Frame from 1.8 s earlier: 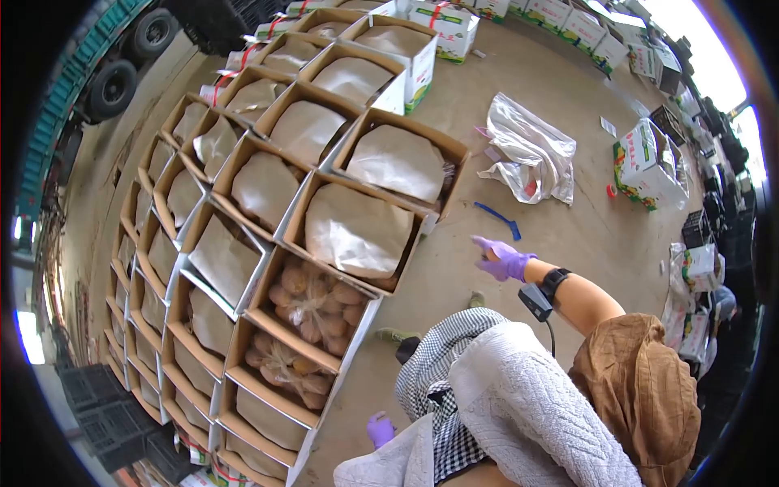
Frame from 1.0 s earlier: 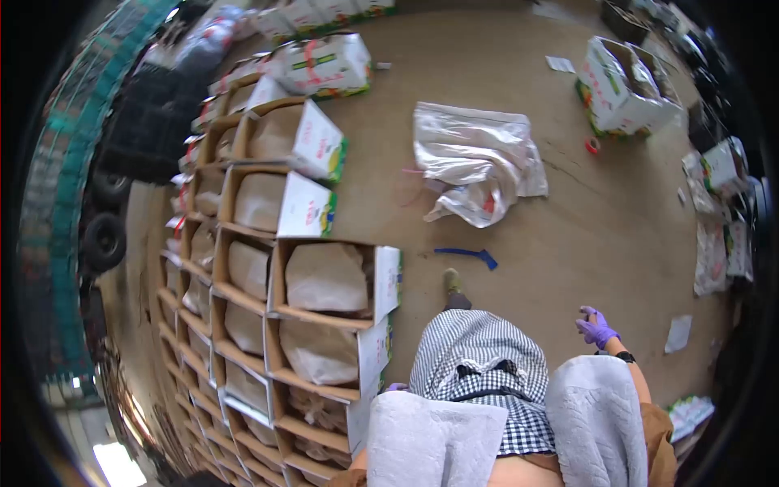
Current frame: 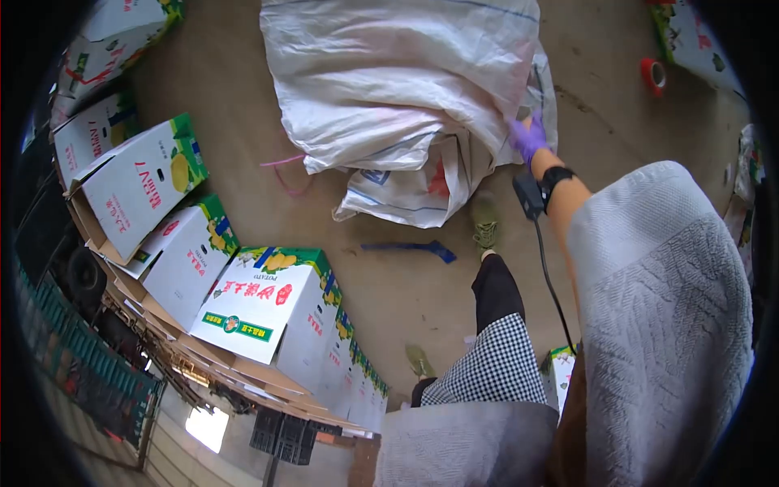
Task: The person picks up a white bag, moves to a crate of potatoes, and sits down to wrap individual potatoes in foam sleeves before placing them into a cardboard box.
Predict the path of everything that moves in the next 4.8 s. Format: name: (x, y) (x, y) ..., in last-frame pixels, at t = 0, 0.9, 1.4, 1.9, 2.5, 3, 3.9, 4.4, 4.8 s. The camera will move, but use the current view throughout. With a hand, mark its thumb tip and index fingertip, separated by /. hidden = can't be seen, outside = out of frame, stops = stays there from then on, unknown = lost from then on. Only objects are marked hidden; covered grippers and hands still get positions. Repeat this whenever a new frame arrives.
empty white woven sack: (408, 97) (697, 349) (724, 349) (716, 285) hidden hidden hidden hidden hidden
left hand: (442, 410)/(440, 405) (355, 443)/(351, 429) unknown
right hand: (499, 118)/(513, 112) (666, 438)/(668, 425) (652, 464)/(658, 453) (714, 373)/(714, 366) unknown

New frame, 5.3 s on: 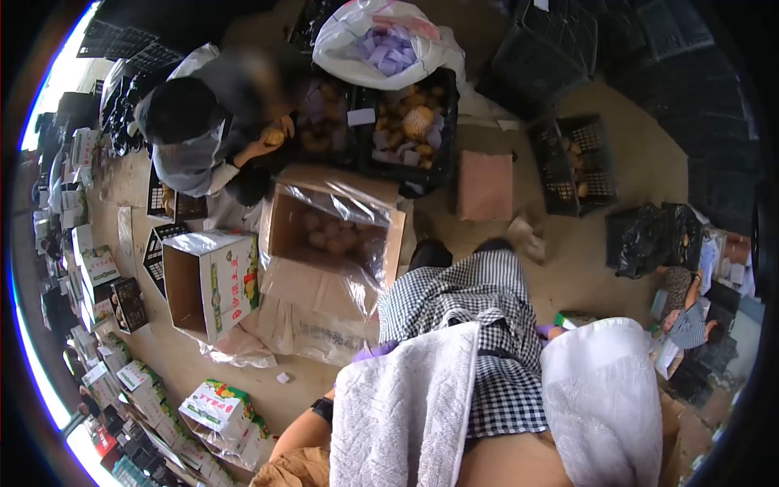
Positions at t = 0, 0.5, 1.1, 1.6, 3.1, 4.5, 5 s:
large potato in foam net: (419, 121) (419, 121) (419, 121) (419, 121) (419, 121) (410, 128) (413, 77)
white foam net sleeve: hidden hidden hidden hidden (439, 159) (421, 149) (419, 148)
left hand: (373, 369)/(370, 363) (409, 263)/(411, 267) (425, 239)/(391, 237) (395, 249)/(387, 242) (463, 179)/(454, 173) (425, 150)/(417, 150) (420, 151)/(413, 150)
right hand: (528, 348)/(528, 350) (562, 192)/(561, 195) (433, 117)/(432, 119) (407, 159)/(405, 160) (441, 156)/(436, 155) (418, 133)/(396, 120) (426, 84)/(405, 71)

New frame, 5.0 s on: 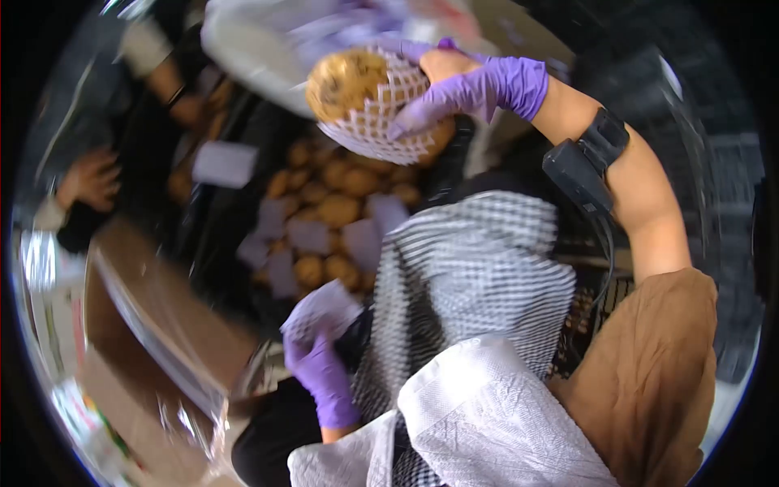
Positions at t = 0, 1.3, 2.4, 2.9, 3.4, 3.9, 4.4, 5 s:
white foam net sleeve: (323, 310) (281, 268) (125, 414) hidden hidden hidden hidden hidden
white foam net sleeve: hidden hidden (258, 312) (276, 279) (250, 355) (207, 329) (168, 361) hidden
yellow potato: hidden hidden hidden hidden hidden (307, 227) (229, 322) hidden
left hand: (322, 321)/(308, 309) (282, 284)/(276, 273) (239, 347)/(216, 327) (282, 306)/(263, 295) (292, 300)/(279, 282) (239, 310)/(236, 294) (234, 343)/(211, 315) (279, 317)/(236, 295)
right hand: (405, 145)/(360, 76) (366, 181)/(357, 172) (343, 262)/(326, 254) (307, 265)/(285, 246) (276, 290)/(264, 274) (312, 247)/(303, 215) (212, 279)/(216, 281) (284, 310)/(254, 282)

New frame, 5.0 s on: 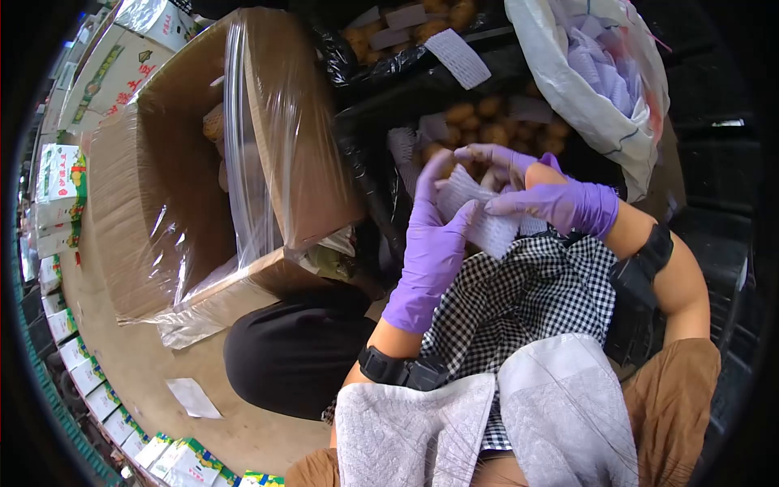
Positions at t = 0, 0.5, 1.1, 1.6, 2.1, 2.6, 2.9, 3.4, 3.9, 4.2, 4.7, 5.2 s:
white foam net sleeve: (478, 212) (461, 173) (399, 168) (401, 166) (401, 168) (404, 171) (385, 166) (426, 131) (357, 168) (190, 145) hidden hidden
large yellow potato: hidden hidden hidden hidden hidden hidden hidden (470, 165) (342, 192) (187, 168) hidden hidden
white foam net sleeve: hidden hidden hidden hidden hidden hidden hidden hidden hidden (411, 143) (438, 209) (391, 168)
left hand: (475, 204)/(442, 155) (434, 185)/(416, 179) (371, 183)/(365, 171) (374, 184)/(373, 173) (374, 184)/(375, 175) (376, 187)/(376, 178) (360, 185)/(364, 178) (464, 191)/(421, 137) (337, 181)/(303, 165) (227, 173)/(246, 153) (428, 207)/(417, 184) (369, 171)/(363, 155)
right hand: (488, 201)/(462, 158) (439, 222)/(425, 207) (483, 182)/(483, 157) (510, 196)/(505, 169) (489, 189)/(477, 177) (452, 237)/(438, 235) (453, 238)/(436, 233) (492, 136)/(474, 107) (394, 166)/(385, 156) (415, 181)/(403, 169) (419, 168)/(408, 160) (405, 217)/(392, 180)

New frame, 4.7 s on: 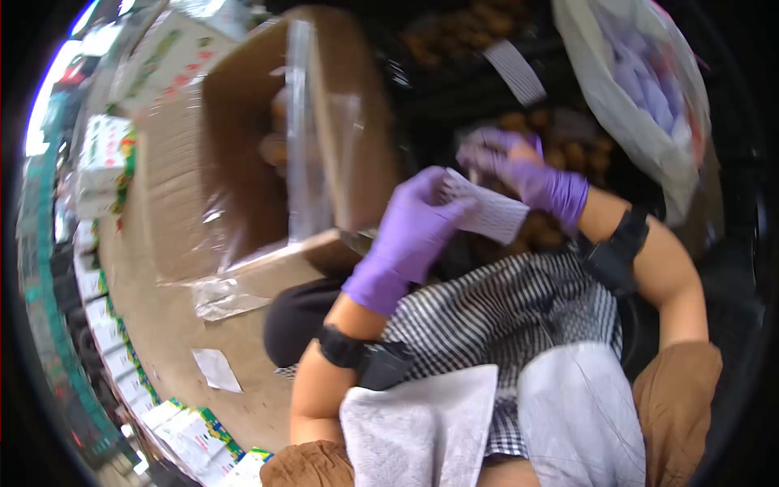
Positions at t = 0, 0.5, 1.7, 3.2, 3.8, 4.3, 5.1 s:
white foam net sleeve: (484, 207) (445, 164) (451, 95) hidden hidden hidden hidden
white foam net sleeve: hidden hidden hidden (448, 139) (473, 141) (436, 134) (427, 149)
blemished yellow potato: hidden hidden hidden hidden (489, 176) (456, 159) (462, 160)
left hand: (476, 203)/(468, 181) (425, 164)/(420, 150) (395, 145)/(403, 140) (413, 141)/(401, 127) (500, 194)/(471, 145) (472, 170)/(436, 137) (477, 175)/(439, 143)
right hand: (470, 168)/(461, 160) (453, 216)/(444, 179) (447, 111)/(443, 99) (509, 276)/(489, 255) (514, 134)/(506, 135) (529, 168)/(516, 156) (541, 112)/(506, 132)

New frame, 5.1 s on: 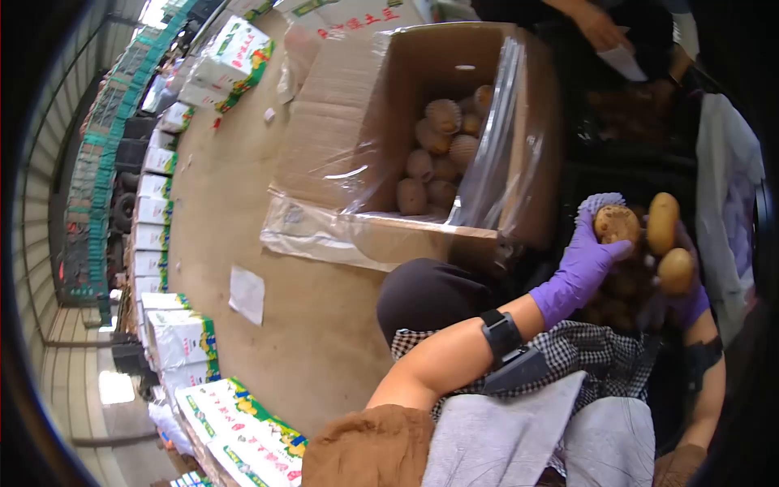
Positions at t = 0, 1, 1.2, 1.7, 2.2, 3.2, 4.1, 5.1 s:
white foam net sleeve: (601, 207) (617, 195) (615, 201) (622, 206) (649, 214) (545, 143) hidden hidden
large yellow potato: hidden hidden hidden hidden (656, 240) (543, 140) hidden hidden
white foam net sleeve: hidden hidden hidden hidden hidden (628, 256) (616, 208) (608, 214)
left hand: (625, 245)/(604, 206) (596, 208)/(581, 182) (593, 210)/(580, 188) (601, 218)/(594, 195) (646, 250)/(636, 209) (630, 251)/(636, 210) (607, 204)/(603, 189) (598, 207)/(593, 195)
right hand: (678, 220)/(649, 222) (593, 275)/(588, 258) (619, 274)/(612, 254) (595, 230)/(603, 222) (665, 226)/(649, 214) (628, 240)/(620, 228) (624, 265)/(621, 251) (562, 284)/(563, 273)

